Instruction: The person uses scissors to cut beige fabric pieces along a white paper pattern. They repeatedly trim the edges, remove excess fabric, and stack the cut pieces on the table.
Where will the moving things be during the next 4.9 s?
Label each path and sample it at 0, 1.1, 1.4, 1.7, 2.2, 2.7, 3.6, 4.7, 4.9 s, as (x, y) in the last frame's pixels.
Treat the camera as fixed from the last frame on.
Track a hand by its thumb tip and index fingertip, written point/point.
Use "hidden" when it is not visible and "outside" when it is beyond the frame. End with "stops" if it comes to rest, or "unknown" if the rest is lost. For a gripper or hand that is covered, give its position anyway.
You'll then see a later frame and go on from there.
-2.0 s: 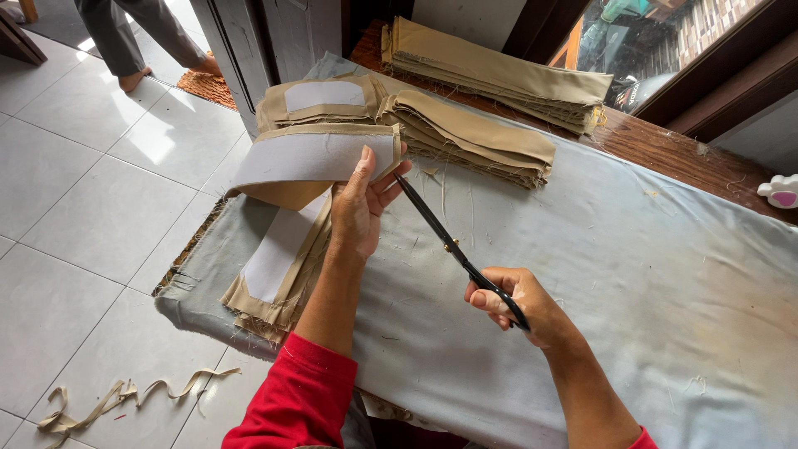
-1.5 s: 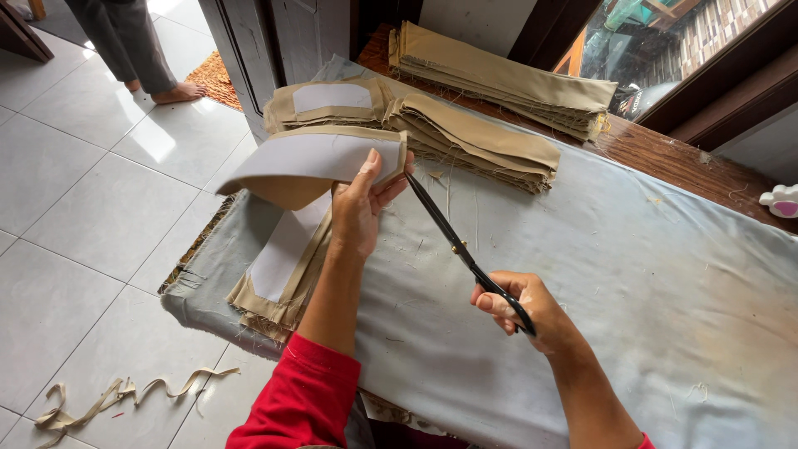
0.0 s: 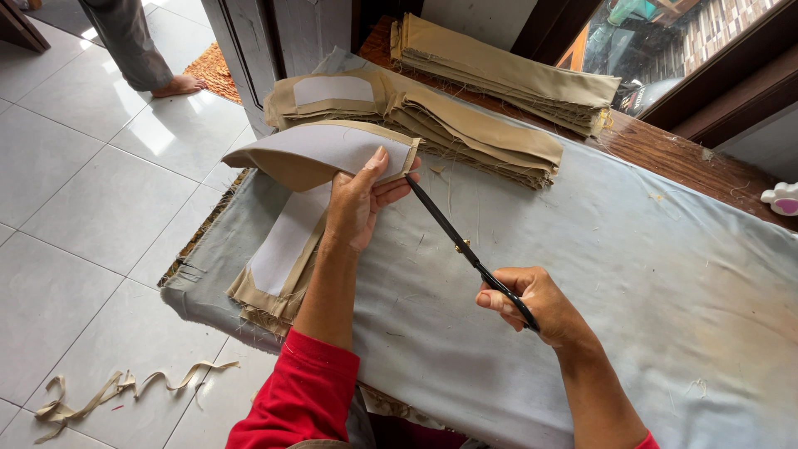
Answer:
black tailor's scissors: (469, 253) (632, 264) (632, 264) (632, 264) (632, 264) (632, 264) (632, 264) (494, 256) (488, 260)
beige collar piece with white pattern: (327, 150) (336, 157) (352, 165) (379, 173) (485, 166) (488, 186) (422, 138) (393, 134) (404, 135)
left hand: (385, 150)/(397, 151) (408, 164)/(417, 166) (442, 175)/(434, 167) (460, 180)/(435, 130) (394, 158)/(382, 145) (444, 199)/(444, 167) (423, 158)/(435, 155) (411, 155)/(414, 153) (420, 157)/(422, 155)
right hand: (478, 301)/(485, 307) (608, 263)/(622, 254) (475, 179)/(455, 180) (479, 185)/(474, 188) (594, 175)/(584, 182) (492, 188)/(494, 179) (609, 259)/(632, 245) (508, 319)/(495, 302) (500, 319)/(495, 311)

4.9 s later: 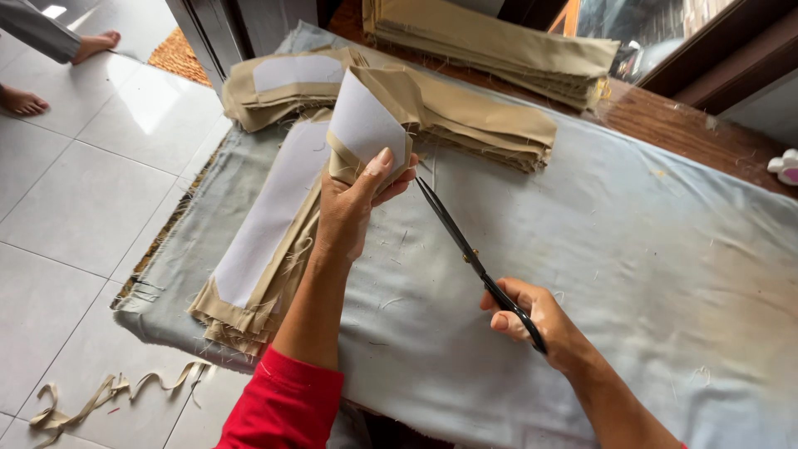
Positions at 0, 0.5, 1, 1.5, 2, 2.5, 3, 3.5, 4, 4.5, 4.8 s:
black tailor's scissors: (474, 262) (474, 259) (475, 260) (476, 259) (476, 259) (475, 259) (655, 268) (679, 287) stops
beige collar piece with white pattern: (370, 125) (374, 127) (379, 126) (378, 126) (379, 127) (379, 128) (379, 133) (427, 154) (425, 196) (454, 249) (468, 234)
left hand: (390, 150)/(394, 146) (397, 158)/(401, 156) (402, 160)/(403, 158) (402, 160)/(403, 157) (401, 158)/(404, 156) (404, 159)/(406, 158) (400, 166)/(403, 150) (471, 210)/(459, 191) (369, 143)/(363, 129) (417, 172)/(416, 152) (410, 172)/(413, 148)
right hand: (490, 321)/(486, 310) (486, 318)/(486, 310) (482, 312)/(488, 309) (481, 310)/(488, 309) (482, 312)/(489, 308) (481, 309)/(490, 312) (639, 311)/(649, 314) (544, 195)/(527, 180) (514, 235)/(499, 222) (486, 236)/(471, 227) (488, 230)/(481, 226)

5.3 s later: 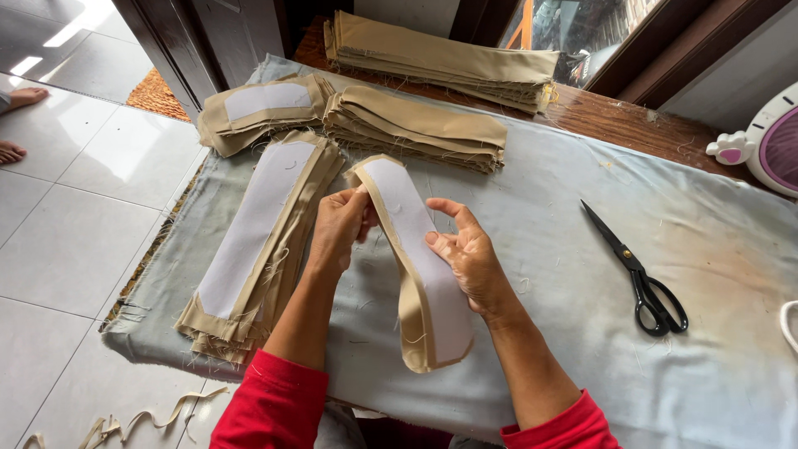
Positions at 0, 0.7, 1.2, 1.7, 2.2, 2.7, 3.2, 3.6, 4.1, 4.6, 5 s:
beige collar piece with white pattern: (418, 259) (415, 282) (415, 292) (417, 295) (422, 278) (427, 274) (438, 283) (429, 285) (396, 256) (366, 232) (342, 186)
left hand: (373, 189)/(376, 211) (412, 205)/(408, 200) (400, 191)/(402, 201) (396, 194)/(398, 198) (402, 206)/(399, 209) (407, 207)/(394, 202) (408, 215)/(395, 214) (397, 207)/(405, 183) (365, 187)/(368, 171) (325, 181)/(323, 166) (302, 182)/(292, 153)
right hand: (429, 234)/(428, 205) (418, 185)/(418, 175) (410, 202)/(406, 199) (436, 188)/(429, 168) (425, 199)/(421, 203) (417, 212)/(423, 207) (419, 215)/(416, 206) (405, 231)/(398, 212) (379, 243)/(377, 230) (405, 263)/(405, 242) (423, 212)/(445, 216)

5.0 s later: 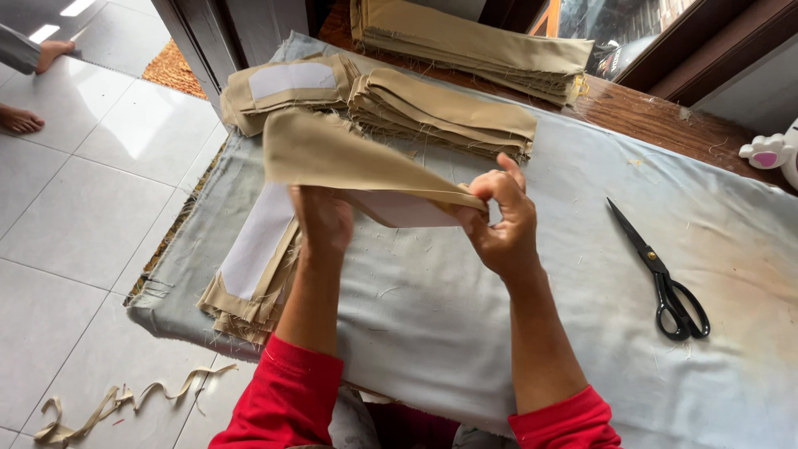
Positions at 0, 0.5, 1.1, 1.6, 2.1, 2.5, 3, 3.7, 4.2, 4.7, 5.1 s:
beige collar piece with white pattern: (368, 172) (373, 224) (336, 219) (333, 236) (468, 224) (429, 246) (445, 254) (432, 207) (451, 187) stops
left hand: (326, 165)/(317, 136) (387, 260)/(391, 231) (407, 199)/(419, 183) (410, 210)/(398, 174) (389, 166)/(363, 134) (407, 177)/(398, 146) (404, 181)/(409, 159) (355, 143)/(359, 136) (360, 142)/(367, 138) (372, 162)/(361, 136) (365, 168)/(371, 148)
right hand: (449, 202)/(472, 207) (470, 195)/(476, 200) (453, 199)/(461, 194) (449, 191)/(448, 191) (470, 187)/(444, 194) (411, 210)/(409, 205) (442, 208)/(456, 223) (499, 219)/(507, 230) (536, 173)/(539, 177) (547, 178)/(547, 171) (558, 190)/(556, 170)

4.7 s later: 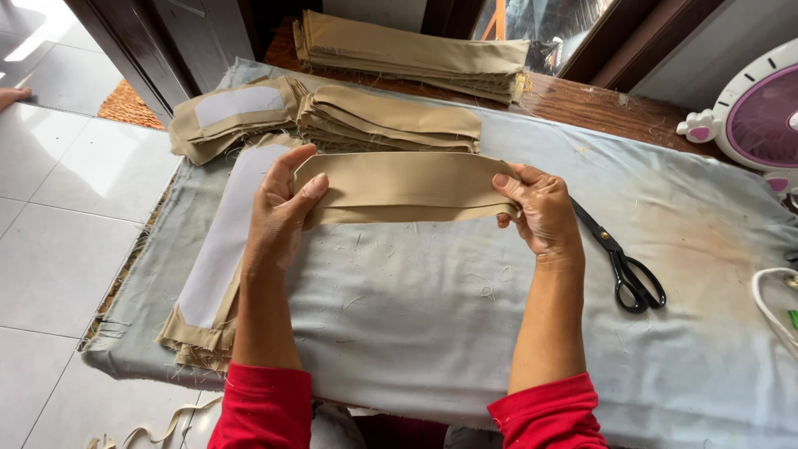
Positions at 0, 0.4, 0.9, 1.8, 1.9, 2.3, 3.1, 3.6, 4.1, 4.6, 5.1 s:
beige collar piece with white pattern: (405, 187) (407, 191) (443, 185) (396, 119) (407, 129) stops
beige collar piece with white pattern: (226, 237) (226, 237) (226, 237) (226, 237) (226, 237) (226, 237) (215, 251) (251, 274) (306, 410) (223, 350) (235, 348)
left hand: (322, 181)/(310, 157) (316, 188)/(320, 167) (250, 175)/(243, 183) (270, 171)/(259, 156) (276, 172)/(266, 156) (281, 177)/(274, 158) (280, 217)/(240, 186) (303, 264)/(261, 191) (338, 392)/(323, 294) (223, 287)/(215, 281) (281, 269)/(286, 263)
right hand: (494, 177)/(494, 171) (507, 188)/(502, 169) (537, 194)/(532, 184) (476, 119)/(477, 101) (470, 109)/(478, 77) (320, 138)/(319, 105) (429, 251)/(432, 220) (433, 246)/(436, 222) (377, 279)/(375, 249) (456, 224)/(439, 270) (393, 311)/(380, 302)

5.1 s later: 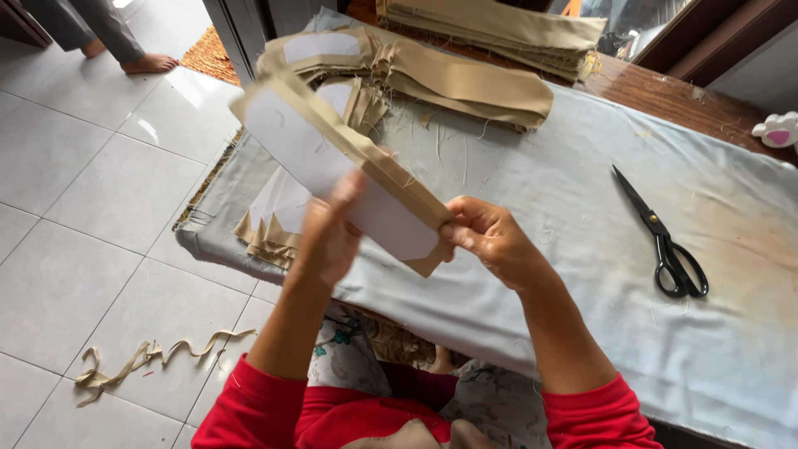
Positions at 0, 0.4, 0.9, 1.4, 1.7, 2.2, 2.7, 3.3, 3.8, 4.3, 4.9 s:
black tailor's scissors: (658, 229) (658, 229) (658, 241) (662, 277) (628, 243) (500, 97) (425, 170) (431, 164) (433, 163) (433, 165) (434, 172)
beige collar piece with white pattern: (343, 178) (278, 158) (325, 125) (351, 131) (354, 136) (368, 166) (345, 154) (357, 158) (355, 158) (357, 159) (332, 135)
left hand: (355, 171)/(357, 173) (264, 155)/(281, 145) (352, 140)/(358, 129) (410, 108)/(421, 113) (403, 113)/(427, 117) (408, 126)/(416, 123) (379, 100)/(384, 92) (399, 109)/(399, 96) (401, 111)/(403, 99) (401, 112)/(403, 99) (382, 106)/(371, 95)
right hand: (443, 231)/(433, 221) (584, 213)/(592, 200) (668, 272)/(675, 262) (679, 314)/(660, 313) (620, 312)/(609, 295) (460, 151)/(470, 155) (424, 218)/(419, 225) (425, 209)/(419, 223) (425, 205)/(423, 223) (421, 206)/(427, 230) (422, 219)/(432, 236)

